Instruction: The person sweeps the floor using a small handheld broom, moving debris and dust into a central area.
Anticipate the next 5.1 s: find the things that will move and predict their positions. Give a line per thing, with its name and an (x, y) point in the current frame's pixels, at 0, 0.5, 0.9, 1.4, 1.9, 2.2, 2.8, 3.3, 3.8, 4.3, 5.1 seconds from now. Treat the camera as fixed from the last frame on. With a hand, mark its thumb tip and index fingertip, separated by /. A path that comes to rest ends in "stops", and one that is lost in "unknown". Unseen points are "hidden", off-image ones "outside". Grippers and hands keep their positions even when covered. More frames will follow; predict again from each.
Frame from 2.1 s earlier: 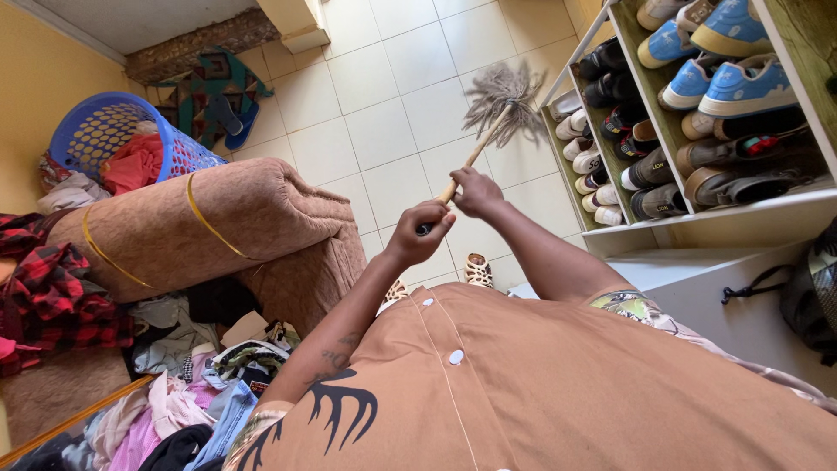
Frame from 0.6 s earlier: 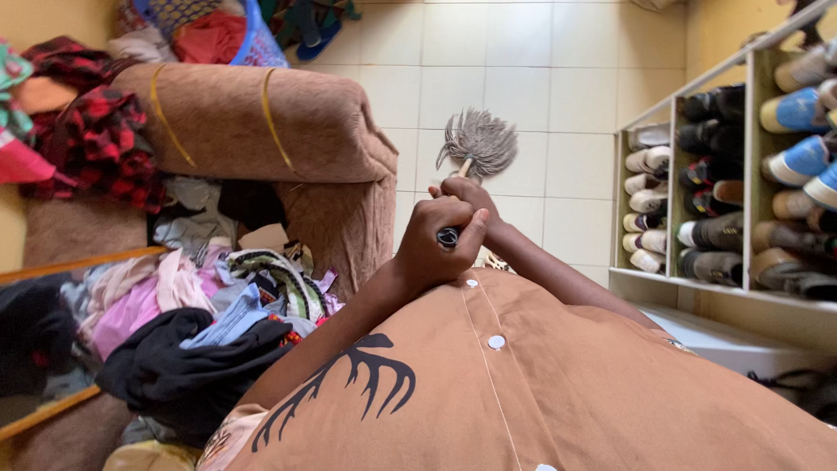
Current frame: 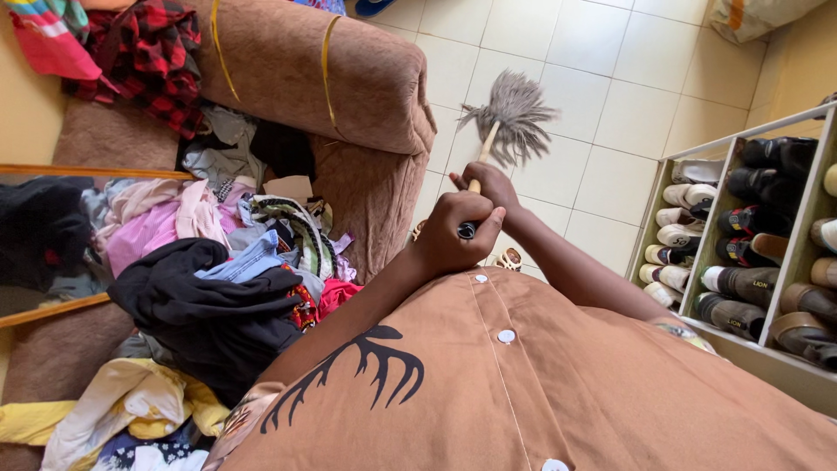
grey string mop with wooden handle: (490, 139) (474, 160) (476, 145) (472, 169) (560, 168) (632, 241) (669, 253) (630, 72) outside outside outside
left hand: (497, 214)/(476, 230) (488, 229)/(463, 245) (485, 246)/(460, 254) (474, 230)/(448, 242) (558, 266)/(522, 264) (612, 327)/(574, 316) (628, 329)/(605, 339) (639, 157)/(613, 164) (746, 79)/(715, 76) outside outside
right hand: (454, 181)/(472, 186) (441, 188)/(462, 197) (446, 191)/(464, 196) (434, 188)/(451, 196) (515, 195)/(531, 210) (566, 238)/(580, 260) (565, 240)/(577, 255) (551, 122)/(566, 133) (653, 50)/(667, 58) (758, 49)/(764, 64) (705, 28)/(711, 42)

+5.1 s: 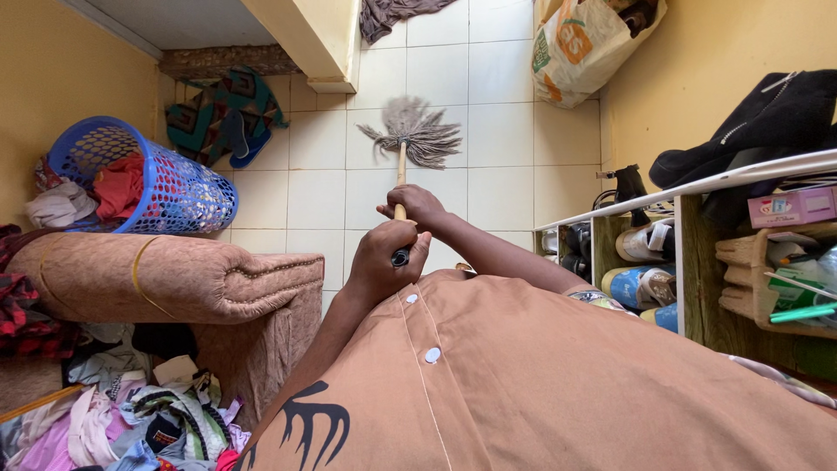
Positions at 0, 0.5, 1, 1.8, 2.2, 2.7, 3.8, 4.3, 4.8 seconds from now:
grey string mop with wooden handle: (402, 162) (468, 173) (447, 227) (226, 232) (299, 259) (399, 272) (74, 228) (90, 225) (209, 203)
left hand: (426, 238)/(407, 253) (470, 251)/(447, 263) (342, 264)/(336, 276) (161, 323)/(147, 339) (215, 323)/(208, 336) (316, 331)/(300, 344) (28, 299)/(9, 323) (30, 291)/(19, 303) (153, 294)/(132, 294)
right hand: (378, 209)/(396, 211) (426, 203)/(444, 215) (405, 231)/(418, 237) (247, 261)/(268, 262) (317, 286)/(324, 275) (376, 272)/(393, 277) (130, 261)/(154, 259) (148, 253)/(176, 250) (239, 232)/(261, 233)

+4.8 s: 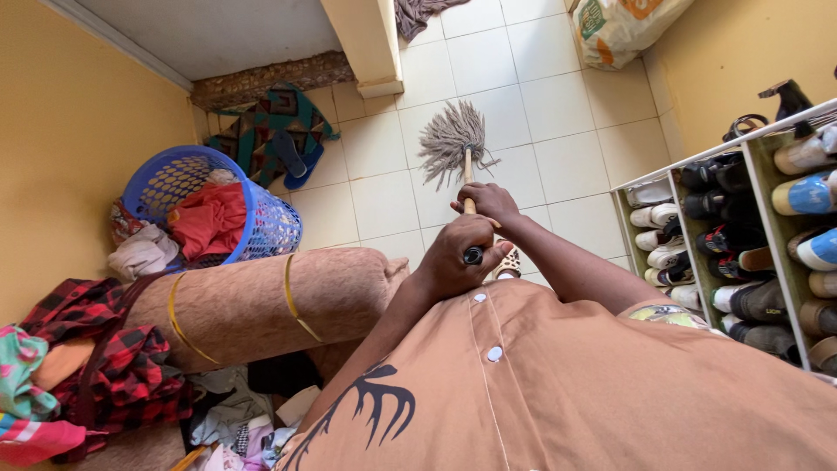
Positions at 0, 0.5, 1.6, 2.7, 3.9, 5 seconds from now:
grey string mop with wooden handle: (468, 167) (522, 182) (534, 128) (509, 146) (482, 166) (430, 181)
left hand: (508, 247)/(478, 253) (547, 218)/(522, 244) (524, 224)/(509, 237) (497, 222)/(484, 242) (457, 247)/(430, 252) (443, 235)/(419, 255)
right hand: (450, 207)/(463, 207) (480, 225)/(479, 215) (476, 208)/(486, 203) (487, 218)/(494, 190) (447, 207)/(456, 207) (399, 221)/(418, 224)

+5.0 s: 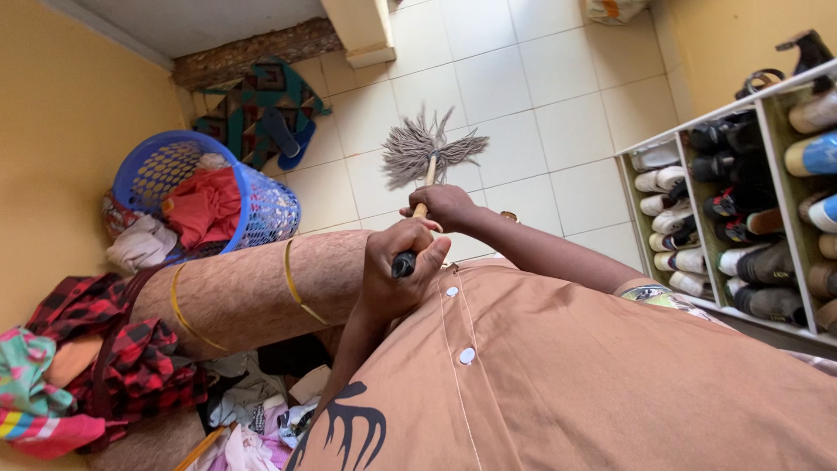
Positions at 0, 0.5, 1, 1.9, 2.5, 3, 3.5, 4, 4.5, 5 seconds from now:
grey string mop with wooden handle: (430, 174) (549, 148) (510, 167) (451, 194) (594, 171) (597, 187) (652, 127) (706, 49) outside (649, 3)
left hand: (447, 239)/(423, 260) (539, 230)/(512, 239) (457, 238)/(451, 259) (477, 254)/(459, 271) (538, 209)/(522, 224) (575, 209)/(556, 236) (657, 158)/(628, 173) (711, 116)/(688, 124) (715, 90)/(695, 94) (716, 80)/(689, 92)
right hand: (400, 214)/(420, 215) (492, 185)/(507, 191) (448, 203)/(459, 207) (412, 230)/(428, 227) (532, 193)/(534, 189) (509, 207)/(516, 207) (558, 147)/(571, 158) (602, 102)/(610, 114) (614, 75)/(626, 65) (577, 88)/(585, 86)

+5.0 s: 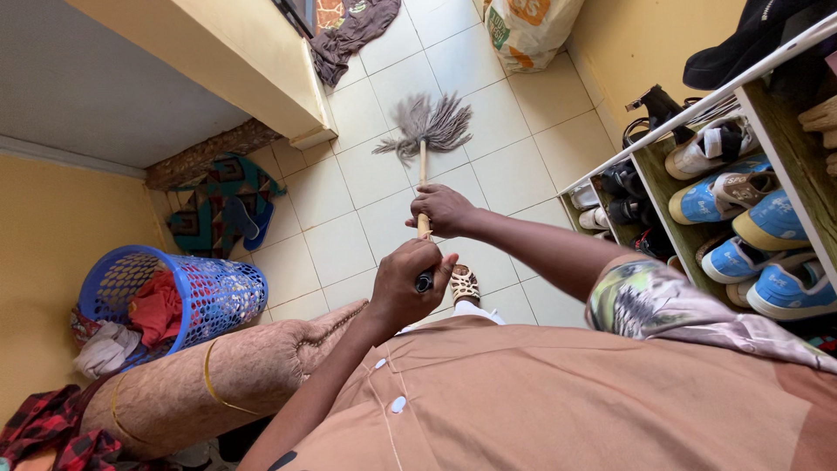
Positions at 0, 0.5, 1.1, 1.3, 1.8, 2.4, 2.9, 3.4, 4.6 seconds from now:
grey string mop with wooden handle: (422, 164) (490, 195) (434, 279) (374, 337) (316, 403) (457, 366) (534, 357) (595, 429) (431, 384)
left hand: (452, 257)/(429, 272) (468, 289)/(457, 295) (385, 400)/(359, 415) (306, 464)/outside outside outside outside outside outside
right hand: (407, 222)/(420, 215) (450, 245)/(466, 241) (398, 297)/(413, 303) (342, 342)/(362, 350) (332, 396)/(337, 393) (420, 364)/(441, 364) (476, 348)/(494, 350) (503, 377)/(513, 381) (397, 385)/(413, 379)

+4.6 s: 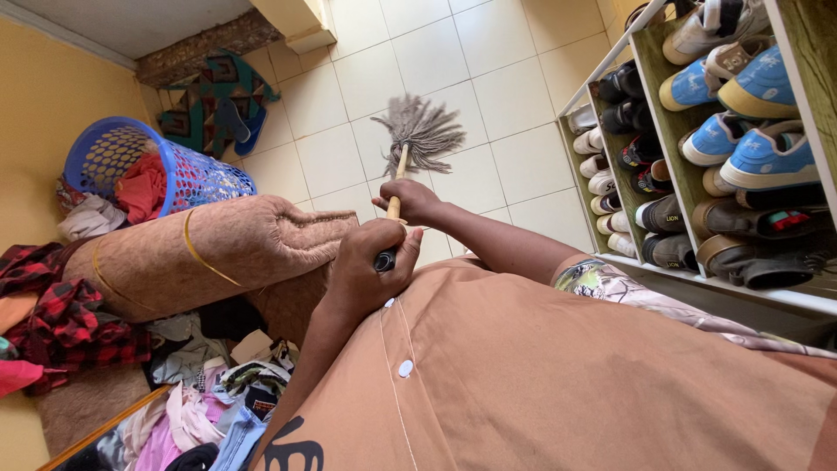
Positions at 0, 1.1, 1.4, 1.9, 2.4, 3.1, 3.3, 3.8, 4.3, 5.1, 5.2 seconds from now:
grey string mop with wooden handle: (403, 161) (507, 175) (448, 207) (324, 234) (310, 263) (472, 299) (506, 305) (533, 249) (568, 211) (450, 223) (414, 234)
left hand: (418, 233)/(396, 253) (463, 248)/(439, 261) (392, 265)/(365, 287) (270, 310)/(257, 336) (277, 332)/(265, 359) (416, 353)/(401, 365) (454, 381)/(436, 388) (535, 364)/(509, 362) (577, 317)/(549, 329) (481, 350)/(465, 366) (462, 343)/(448, 359)
right hand: (373, 202)/(389, 201) (450, 200)/(464, 205) (404, 222)/(421, 232) (309, 259)/(329, 259) (326, 293)/(328, 287) (435, 290)/(430, 288) (463, 291)/(459, 288) (482, 243)/(494, 245) (506, 231)/(516, 232) (425, 279)/(435, 265) (404, 285)/(414, 272)

